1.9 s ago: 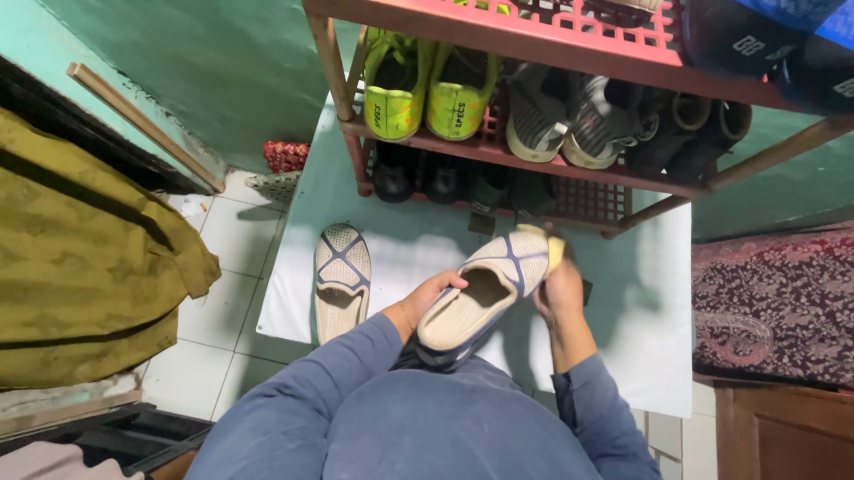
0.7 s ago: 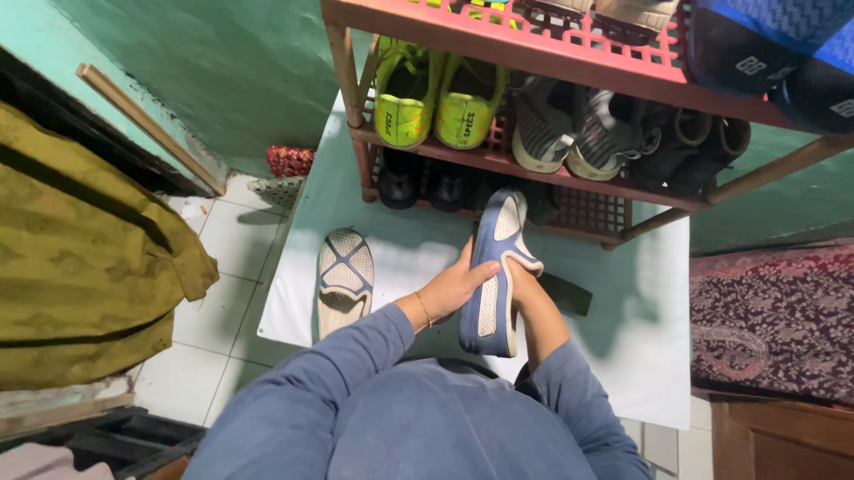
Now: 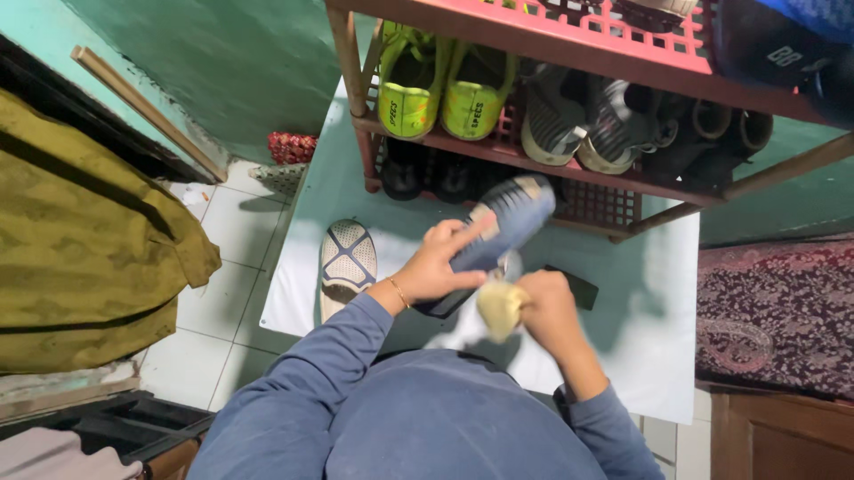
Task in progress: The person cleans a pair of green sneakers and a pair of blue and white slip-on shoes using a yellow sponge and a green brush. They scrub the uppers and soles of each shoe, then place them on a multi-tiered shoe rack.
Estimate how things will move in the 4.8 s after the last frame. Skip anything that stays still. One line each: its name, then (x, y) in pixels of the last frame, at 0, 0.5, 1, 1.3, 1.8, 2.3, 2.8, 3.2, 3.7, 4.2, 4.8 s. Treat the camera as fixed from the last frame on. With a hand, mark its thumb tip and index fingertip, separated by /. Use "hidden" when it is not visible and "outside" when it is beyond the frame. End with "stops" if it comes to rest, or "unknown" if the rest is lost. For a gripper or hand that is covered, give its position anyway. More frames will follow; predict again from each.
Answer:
blue and white slip-on shoe: (491, 240) (533, 232) (493, 254) (504, 266) (606, 265) (595, 206) (587, 203) (597, 205) stops
blue and white slip-on shoe: (348, 272) (348, 272) (348, 272) (348, 272) (348, 272) (348, 272) (348, 272) (354, 285) (407, 290) (430, 290) (443, 291)
yellow cleaning cloth: (499, 307) (515, 302) (530, 328) (549, 345) (617, 341) (599, 249) (589, 233) (609, 261) (552, 331) (582, 357) (582, 357)
green scrub brush: (576, 289) (576, 289) (576, 289) (576, 289) (576, 289) (576, 289) (576, 289) (576, 289) (576, 289) (482, 268) (542, 262)
left hand: (478, 282)/(486, 221) (516, 283)/(518, 215) (481, 264)/(474, 211) (489, 264)/(494, 250) (492, 279)/(493, 269) (472, 276)/(474, 268) (461, 266)/(461, 251) (347, 269)/(306, 248) (409, 274)/(399, 258) (431, 270)/(448, 274) (462, 282)/(472, 281)
right hand: (514, 311)/(498, 303) (505, 308)/(512, 282) (516, 344)/(497, 325) (515, 326)/(510, 326) (615, 329)/(616, 321) (603, 223)/(604, 203) (596, 198)/(594, 174) (619, 240)/(638, 229) (560, 320)/(580, 299) (477, 301)/(479, 265) (521, 275)/(526, 243)

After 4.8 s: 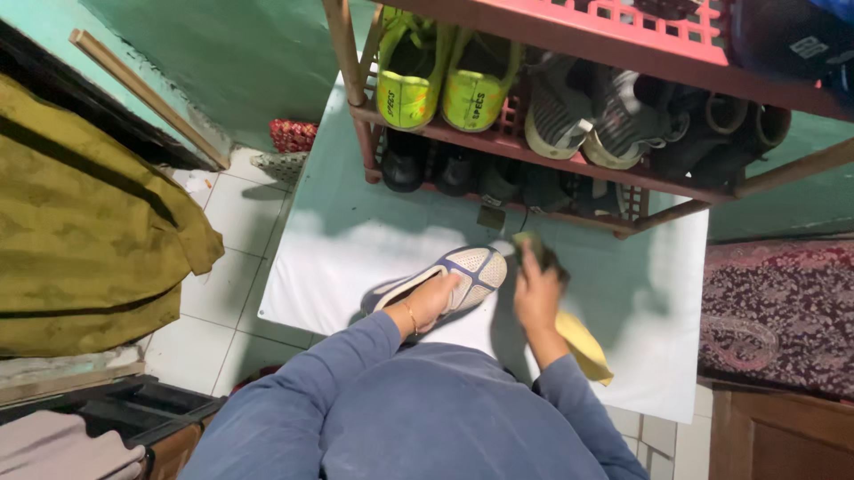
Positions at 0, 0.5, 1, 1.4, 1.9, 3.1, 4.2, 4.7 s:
blue and white slip-on shoe: (440, 285) (427, 281) (421, 279) (423, 281) (441, 271) (442, 272) (460, 274) (448, 270)
green scrub brush: (538, 257) (460, 274) (503, 250) (514, 250) (394, 310) (495, 255) (515, 213) (486, 241)
left hand: (460, 277)/(470, 276) (464, 306)/(467, 297) (453, 296)/(458, 278) (453, 304)/(457, 286) (469, 300)/(474, 288) (462, 284)/(474, 260) (455, 262)/(467, 251) (441, 246)/(456, 245)
right hand: (519, 270)/(524, 238) (479, 309)/(454, 283) (513, 279)/(495, 243) (515, 275)/(505, 235) (422, 332)/(390, 315) (503, 296)/(488, 258) (514, 244)/(513, 213) (491, 276)/(483, 245)

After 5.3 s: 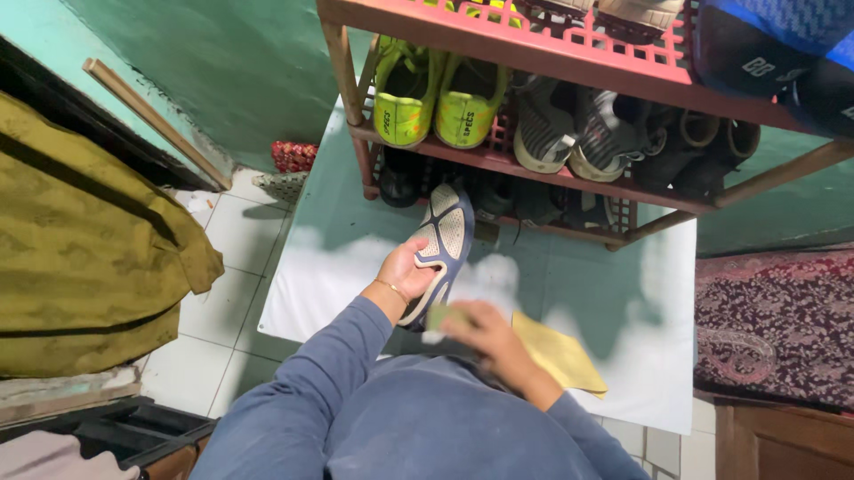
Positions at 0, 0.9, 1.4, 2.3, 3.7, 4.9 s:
blue and white slip-on shoe: (439, 256) (460, 311) (434, 268) (453, 245) (459, 276) (455, 274)
yellow cleaning cloth: (555, 355) (555, 355) (555, 355) (555, 355) (497, 266) hidden
green scrub brush: (450, 320) (425, 245) (479, 239) (482, 293) (564, 291) (564, 291)
left hand: (424, 241)/(439, 235) (475, 340)/(478, 336) (460, 294)/(460, 281) (425, 235)/(447, 229) (452, 251)/(480, 254) (450, 257)/(471, 250)
right hand: (469, 346)/(443, 326) (429, 265)/(411, 241) (480, 271)/(477, 248) (464, 291)/(472, 289) (491, 299)/(467, 275) (491, 287)/(479, 262)

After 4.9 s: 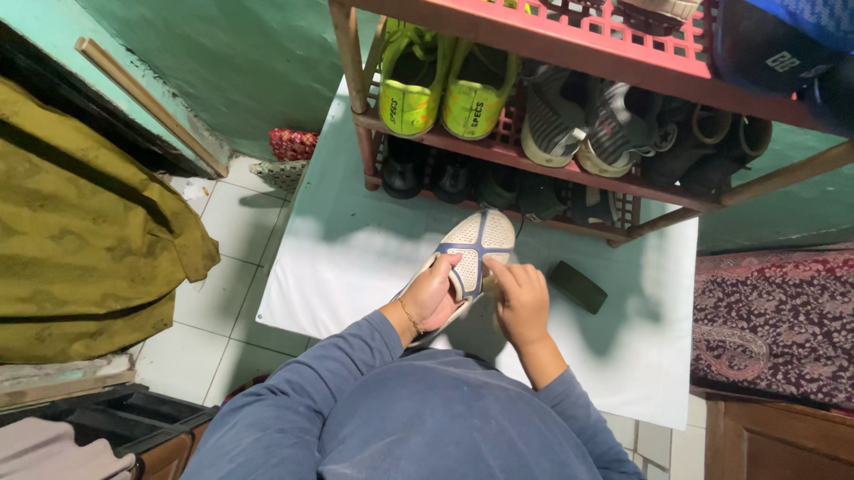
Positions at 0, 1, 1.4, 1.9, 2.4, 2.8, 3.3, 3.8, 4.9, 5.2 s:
blue and white slip-on shoe: (462, 271) (459, 275) (451, 264) (456, 272) (455, 280) (445, 259) (454, 261) (446, 254) (446, 266) (465, 268)
yellow cleaning cloth: hidden (525, 295) (491, 321) (524, 244) (544, 233) (531, 273) (559, 226) (566, 218) (518, 224) (521, 208)
left hand: (457, 254)/(478, 247) (459, 260)/(481, 254) (442, 245)/(464, 238) (449, 250)/(480, 250) (461, 251)/(492, 250) (469, 258)/(487, 260) (479, 313)/(488, 262) (477, 279)/(480, 275) (471, 302)/(466, 295) (462, 257)/(482, 246)
right hand: (499, 286)/(487, 260) (555, 270)/(543, 254) (515, 295)/(501, 281) (544, 260)/(540, 233) (525, 271)/(521, 243) (555, 270)/(551, 249) (549, 256)/(557, 227) (542, 271)/(542, 243) (522, 248)/(531, 236) (524, 235)/(527, 204)

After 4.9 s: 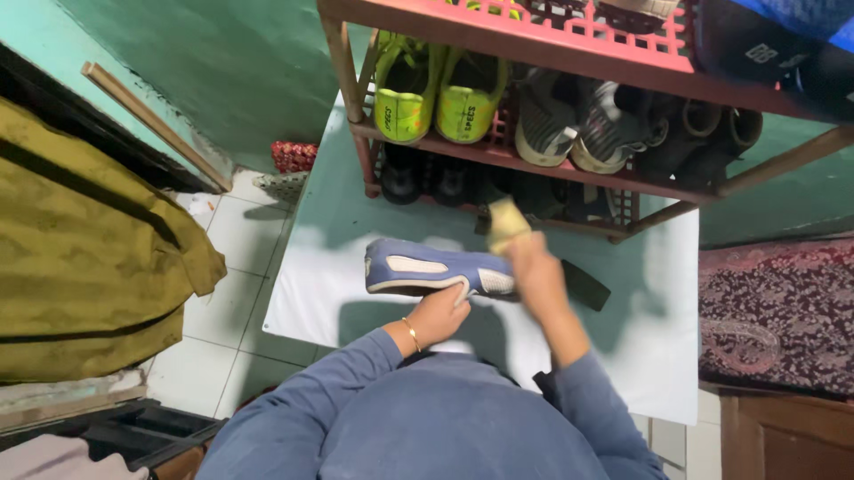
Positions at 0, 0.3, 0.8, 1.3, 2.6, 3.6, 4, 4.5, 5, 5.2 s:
blue and white slip-on shoe: (442, 269) (460, 270) (436, 247) (431, 262) (483, 231) (432, 252) (443, 271) (458, 299) (475, 264) (490, 266)
yellow cleaning cloth: (507, 224) (503, 207) (462, 311) (517, 276) (489, 255) (447, 259) (510, 254) (494, 222) (528, 232) (546, 225)
left hand: (468, 304)/(463, 298) (456, 259)/(476, 248) (409, 224)/(437, 209) (445, 256)/(453, 249) (475, 225)/(500, 228) (404, 238)/(422, 239) (424, 242)/(445, 246) (457, 272)/(475, 273) (482, 311)/(474, 305) (454, 261)/(440, 244)
right hand: (516, 249)/(524, 236) (517, 235)/(518, 204) (493, 299)/(485, 289) (541, 281)/(537, 267) (504, 265)/(509, 236) (447, 304)/(440, 280) (491, 313)/(486, 287) (513, 250)/(507, 245) (497, 248)/(509, 231) (531, 241)/(527, 226)

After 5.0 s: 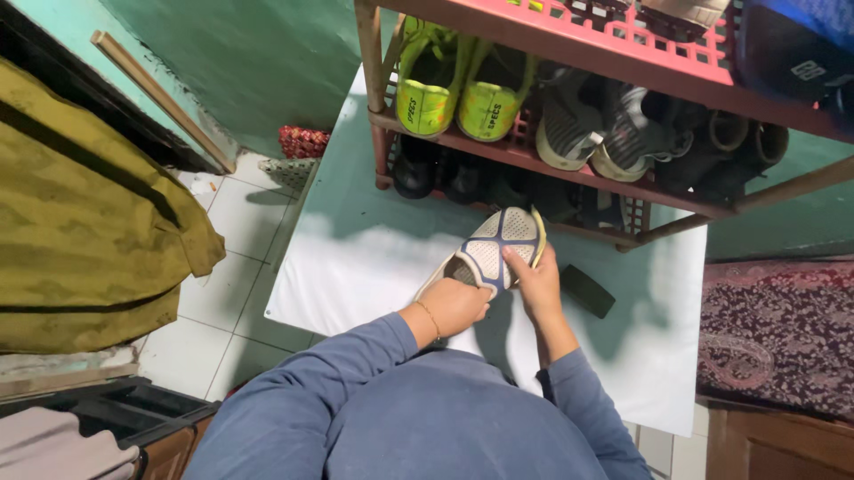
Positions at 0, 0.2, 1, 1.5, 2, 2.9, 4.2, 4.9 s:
blue and white slip-on shoe: (483, 264) (498, 267) (486, 280) (453, 268) (463, 273) (467, 266) (459, 270) (459, 269)
yellow cleaning cloth: (539, 235) (558, 228) (503, 269) (467, 296) (501, 267) hidden (474, 273) (472, 296)
left hand: (488, 311)/(480, 306) (465, 260)/(451, 242) (478, 292)/(477, 267) (441, 261)/(469, 277) (453, 266)/(480, 281) (458, 272)/(464, 262) (448, 271)/(460, 268) (447, 272)/(459, 262)
right hand: (507, 249)/(519, 232) (541, 244)/(537, 228) (472, 276)/(467, 261) (482, 335)/(457, 315) (469, 301)/(462, 284) (479, 295)/(476, 268) (474, 299)/(472, 269) (475, 315)/(462, 306)

